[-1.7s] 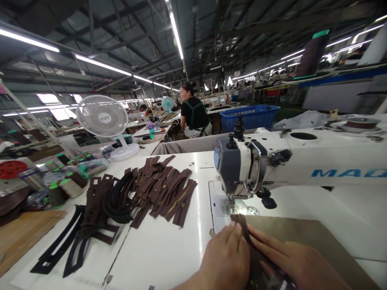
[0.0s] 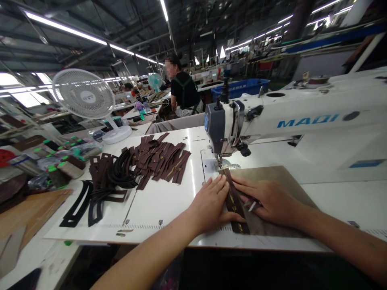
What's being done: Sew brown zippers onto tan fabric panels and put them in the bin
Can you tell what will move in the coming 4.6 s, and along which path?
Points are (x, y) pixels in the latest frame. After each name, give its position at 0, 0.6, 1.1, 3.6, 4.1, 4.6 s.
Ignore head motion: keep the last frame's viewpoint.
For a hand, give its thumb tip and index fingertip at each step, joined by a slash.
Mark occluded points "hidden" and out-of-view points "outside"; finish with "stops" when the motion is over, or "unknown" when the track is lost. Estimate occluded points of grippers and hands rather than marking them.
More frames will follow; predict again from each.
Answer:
brown slotted zipper frame: hidden hidden hidden hidden (118, 157) (175, 181)
left hand: (245, 224)/(231, 183) (248, 224)/(230, 183) (251, 232)/(232, 183) (130, 166)/(126, 162) (119, 164)/(114, 162) (170, 184)/(168, 189)
right hand: (245, 195)/(229, 182) (243, 197)/(228, 180) (240, 209)/(227, 181) unknown

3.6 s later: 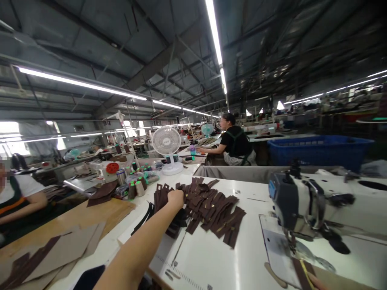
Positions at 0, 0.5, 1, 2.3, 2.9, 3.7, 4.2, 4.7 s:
brown slotted zipper frame: hidden (180, 188) (231, 237) outside outside outside outside outside
left hand: (187, 199)/(184, 194) (180, 194)/(176, 191) (226, 238)/(222, 242) outside (313, 281)/(318, 280) (309, 273)/(316, 272) (312, 270)/(313, 271) (303, 271)/(306, 274)

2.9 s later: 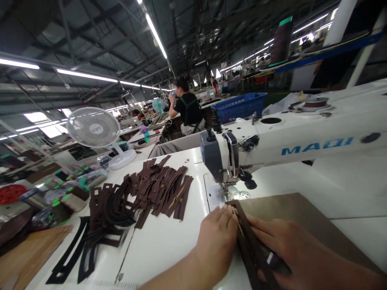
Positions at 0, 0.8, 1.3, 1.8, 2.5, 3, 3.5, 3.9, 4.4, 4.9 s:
tan fabric panel: (296, 235) (293, 226) (293, 223) (290, 220) (290, 220) (296, 228) (288, 229) (281, 213) (275, 204) (274, 206)
brown zipper: (248, 246) (244, 233) (245, 230) (242, 228) (238, 224) (244, 234) (245, 239) (241, 224) (240, 216) (240, 220)
brown slotted zipper frame: (251, 242) (247, 231) (248, 229) (245, 227) (241, 224) (248, 233) (248, 236) (244, 222) (242, 214) (243, 218)
metal thread snips: (272, 259) (270, 255) (269, 252) hidden hidden (269, 255) (267, 256) (259, 236) (256, 229) (259, 232)
left hand: (237, 222)/(240, 217) (234, 218)/(238, 212) (235, 217)/(237, 212) (231, 217)/(234, 215) (226, 216)/(231, 214) (234, 221)/(236, 216) (238, 220)/(239, 219) (234, 207)/(236, 207) stops
right hand: (257, 265)/(228, 229) (259, 262)/(230, 220) (260, 249)/(236, 220) unknown

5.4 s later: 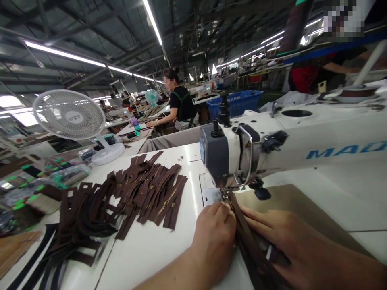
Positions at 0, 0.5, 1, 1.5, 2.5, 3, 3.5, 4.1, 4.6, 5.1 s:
tan fabric panel: (293, 226) (288, 216) (294, 225) (295, 231) (278, 206) (274, 199) (277, 194) (275, 197) (277, 191) (271, 199)
brown zipper: (249, 240) (239, 227) (237, 224) (238, 227) (233, 211) (232, 204) stops
brown slotted zipper frame: (253, 238) (242, 225) (242, 224) (242, 225) (238, 210) (236, 203) stops
metal thread snips: (272, 254) (267, 249) outside outside (264, 271) (259, 259) hidden hidden hidden (268, 238)
left hand: (233, 219)/(235, 219) (229, 232)/(237, 218) (234, 246)/(238, 221) (233, 244)/(241, 231) (228, 218)/(235, 218) (228, 218)/(232, 215) (239, 237)/(236, 213) (242, 237)/(237, 210) (240, 233)/(237, 211) (228, 217)/(233, 212)
right hand: (264, 251)/(228, 212) (260, 247)/(231, 220) (295, 289)/(246, 253) outside/(245, 261) (262, 254)/(227, 232) (261, 247)/(235, 237) (248, 214)/(240, 204) (239, 200)/(233, 202) (233, 188)/(234, 192) (252, 227)/(246, 223)

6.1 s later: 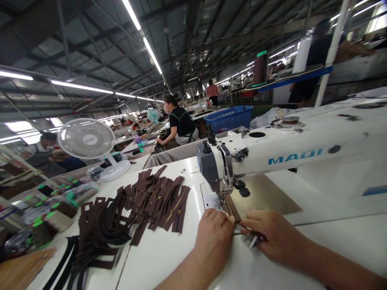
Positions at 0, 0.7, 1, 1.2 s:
tan fabric panel: (261, 198) (260, 195) (256, 189) (256, 188)
brown zipper: (230, 208) (229, 207) (226, 201) (225, 200)
brown slotted zipper frame: (233, 206) (231, 205) (228, 199) (227, 199)
metal thread snips: (255, 239) (243, 227) (239, 216) (237, 213)
left hand: (234, 226)/(237, 221) (230, 232)/(234, 223) (229, 219)/(230, 212) (227, 217)/(229, 210)
right hand: (244, 228)/(251, 238) (243, 218)/(231, 216) (236, 208)/(227, 205) (235, 204)/(225, 201)

